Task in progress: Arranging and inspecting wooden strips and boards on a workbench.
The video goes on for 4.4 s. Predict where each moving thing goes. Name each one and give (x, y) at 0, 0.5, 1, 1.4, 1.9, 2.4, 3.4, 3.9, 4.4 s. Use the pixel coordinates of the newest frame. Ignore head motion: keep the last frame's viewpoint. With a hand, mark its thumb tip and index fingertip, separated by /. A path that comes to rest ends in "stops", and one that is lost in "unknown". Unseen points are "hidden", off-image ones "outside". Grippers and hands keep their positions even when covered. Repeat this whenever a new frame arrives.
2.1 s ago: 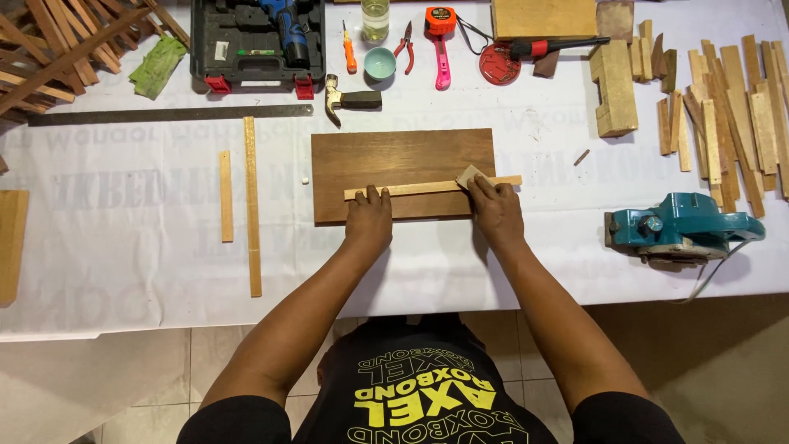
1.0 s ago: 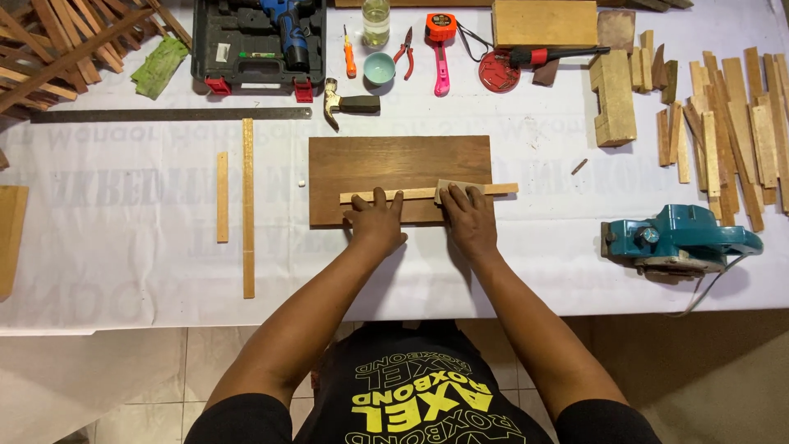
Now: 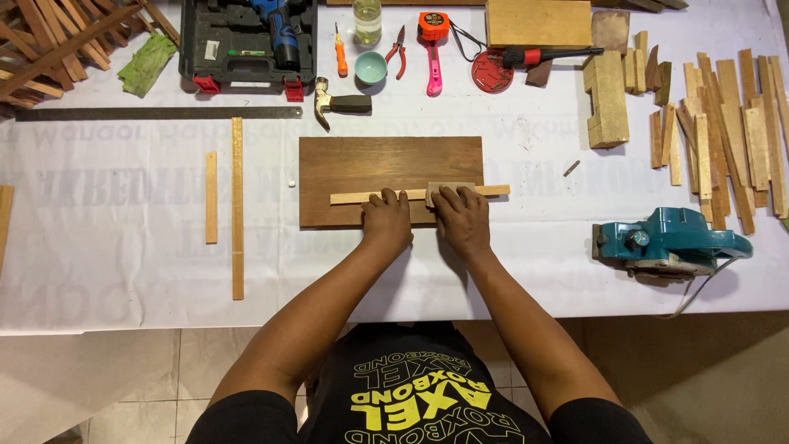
long light wooden strip: (420, 195) (426, 193) (417, 192) (421, 191) (412, 193) (427, 191) (446, 190) (465, 190) (467, 191)
folded sandpaper piece: (450, 194) (437, 193) (455, 192) (451, 191) (458, 191) (442, 192) (432, 190) stops
left hand: (408, 238)/(399, 192) (411, 220)/(405, 191) (423, 234)/(408, 190) (430, 236)/(425, 190) (433, 236)/(424, 190) (424, 235)/(415, 191) (413, 220)/(405, 189) (410, 219)/(402, 186) (414, 225)/(404, 189)
right hand: (438, 212)/(435, 193) (421, 208)/(417, 187) (442, 210)/(440, 187) (433, 211)/(431, 189) (445, 212)/(442, 189) (424, 211)/(423, 189) (417, 209)/(414, 187) stops

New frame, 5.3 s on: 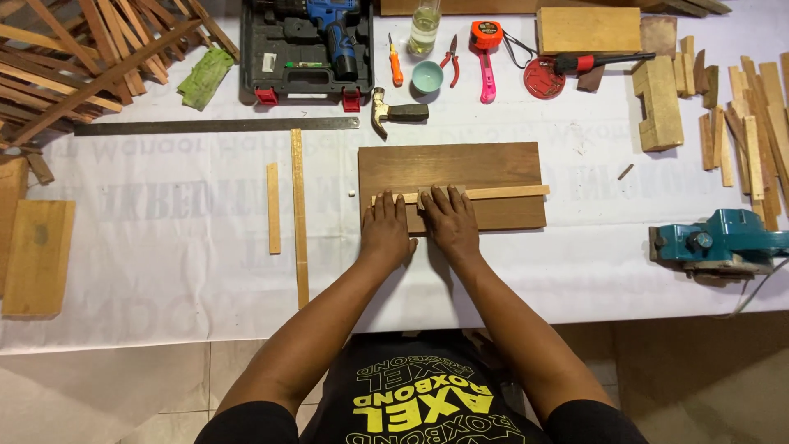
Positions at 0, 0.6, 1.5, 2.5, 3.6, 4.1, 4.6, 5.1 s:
folded sandpaper piece: (441, 196) (464, 194) (485, 197) (492, 195) (519, 196) (486, 196) (506, 197) (441, 202)
left hand: (415, 239)/(398, 194) (444, 238)/(438, 195) (457, 246)/(455, 194) (466, 243)/(455, 195) (449, 227)/(448, 196) (453, 241)/(446, 197) (430, 240)/(424, 199) (417, 246)/(413, 203)
right hand: (423, 214)/(424, 193) (448, 213)/(446, 192) (464, 214)/(466, 194) (476, 210)/(476, 193) (505, 212)/(506, 194) (466, 211)/(468, 192) (490, 210)/(492, 194) (422, 217)/(423, 199)

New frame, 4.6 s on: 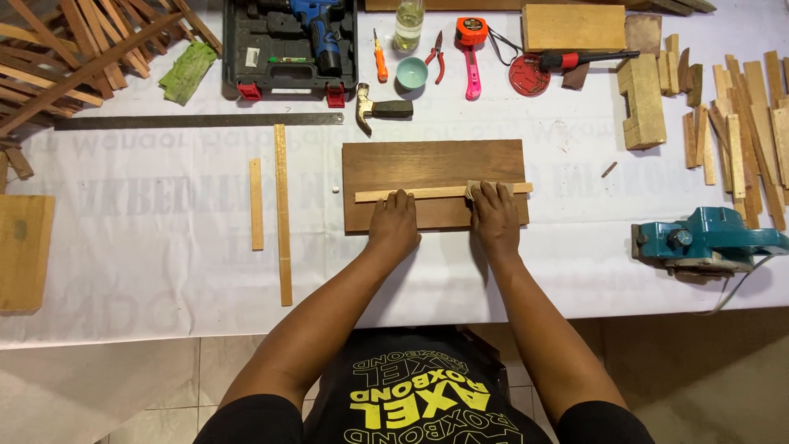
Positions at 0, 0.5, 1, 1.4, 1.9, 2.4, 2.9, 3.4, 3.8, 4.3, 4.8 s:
folded sandpaper piece: (489, 191) (426, 196) (458, 192) (419, 196) (423, 195) (393, 198) (395, 195) (431, 210) (420, 246) (431, 256) (431, 256)
left hand: (414, 234)/(409, 194) (401, 240)/(397, 198) (376, 222)/(383, 192) (376, 227)/(374, 190) (364, 218)/(365, 194) (366, 218)/(364, 176) (368, 210)/(372, 179) (413, 214)/(421, 195) (417, 242)/(421, 237) (437, 217)/(438, 208) (436, 195)/(436, 190)
right hand: (474, 204)/(475, 188) (406, 211)/(407, 193) (440, 205)/(441, 188) (398, 208)/(401, 190) (401, 211)/(405, 194) (370, 224)/(370, 196) (372, 222)/(373, 194) (417, 226)/(417, 213) (408, 266)/(411, 254) (461, 214)/(464, 204) (470, 196)/(466, 185)

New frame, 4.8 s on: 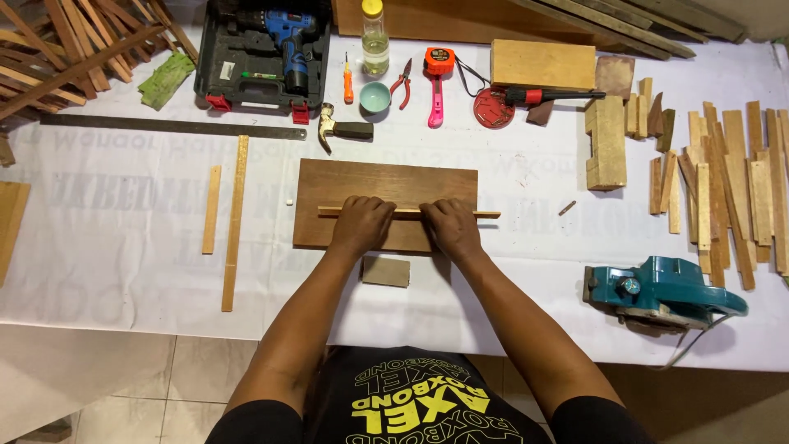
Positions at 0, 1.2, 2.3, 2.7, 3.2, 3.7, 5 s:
long light wooden strip: (409, 212) (384, 200) (383, 201) (383, 201) (380, 192) stops
folded sandpaper piece: (386, 271) (386, 271) (377, 262) (373, 203) (369, 199) (431, 194) (426, 198)
left hand: (390, 213)/(391, 208) (378, 224)/(379, 209) (375, 250)/(379, 242) (361, 199)/(362, 192) (343, 196)/(349, 185) (340, 209)/(356, 190) (347, 213)/(355, 192)
right hand: (426, 217)/(423, 206) (392, 225)/(394, 213) (384, 273)/(390, 246) (373, 223)/(366, 199) (366, 207)/(361, 183) (421, 207)/(427, 185) (399, 208)/(415, 189)

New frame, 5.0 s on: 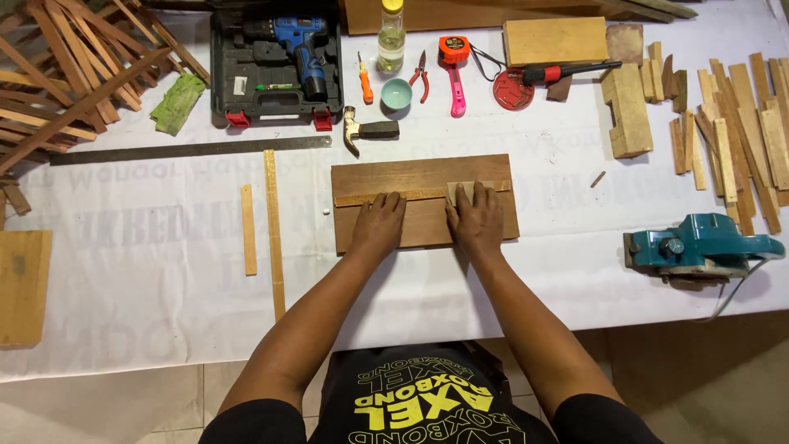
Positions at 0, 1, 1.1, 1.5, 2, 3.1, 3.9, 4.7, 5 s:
folded sandpaper piece: (470, 194) (488, 190) (470, 191) (435, 195) (491, 187) (473, 195) (371, 208) (454, 195) (501, 190)
left hand: (396, 221)/(400, 199) (395, 217)/(400, 201) (395, 215)/(401, 199) (398, 218)/(406, 203) (391, 216)/(396, 204) (372, 225)/(381, 201) (347, 222)/(349, 185) (362, 227)/(359, 188) (371, 226)/(364, 195)
right hand: (448, 208)/(460, 186) (463, 202)/(479, 181) (447, 206)/(461, 182) (420, 215)/(427, 188) (470, 203)/(485, 181) (455, 215)/(466, 186) (356, 230)/(364, 199) (437, 214)/(447, 186) (482, 210)/(495, 183)

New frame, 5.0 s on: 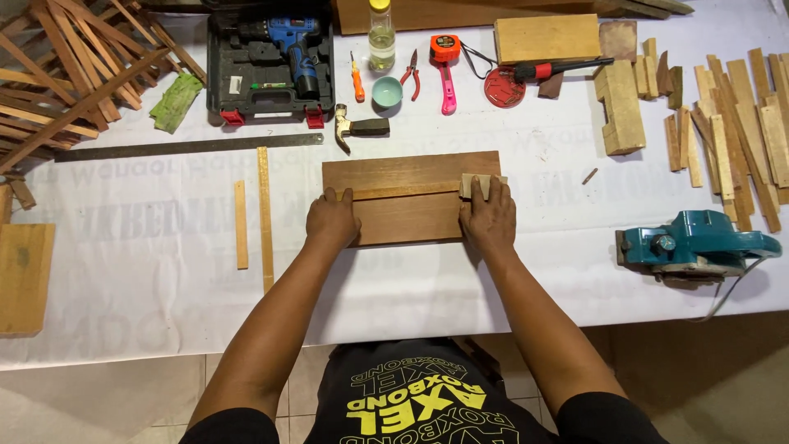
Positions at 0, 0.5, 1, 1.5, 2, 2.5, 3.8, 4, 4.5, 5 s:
folded sandpaper piece: (483, 186) (389, 204) (381, 210) (439, 198) (476, 200) (472, 211) (376, 277) stops
left hand: (353, 219)/(347, 189) (346, 212)/(344, 195) (339, 218)/(342, 194) (386, 224)/(386, 194) (461, 223)/(462, 199) (475, 236)/(478, 215) (372, 270)/(367, 266) (383, 234)/(381, 227) (387, 201)/(388, 193) (400, 187)/(390, 176)
right hand: (463, 206)/(477, 179) (372, 224)/(378, 193) (361, 232)/(369, 202) (429, 216)/(432, 192) (476, 219)/(476, 194) (480, 232)/(482, 210) (389, 254)/(394, 242) (413, 224)/(418, 210) (425, 197)/(424, 184) (438, 205)/(440, 192)

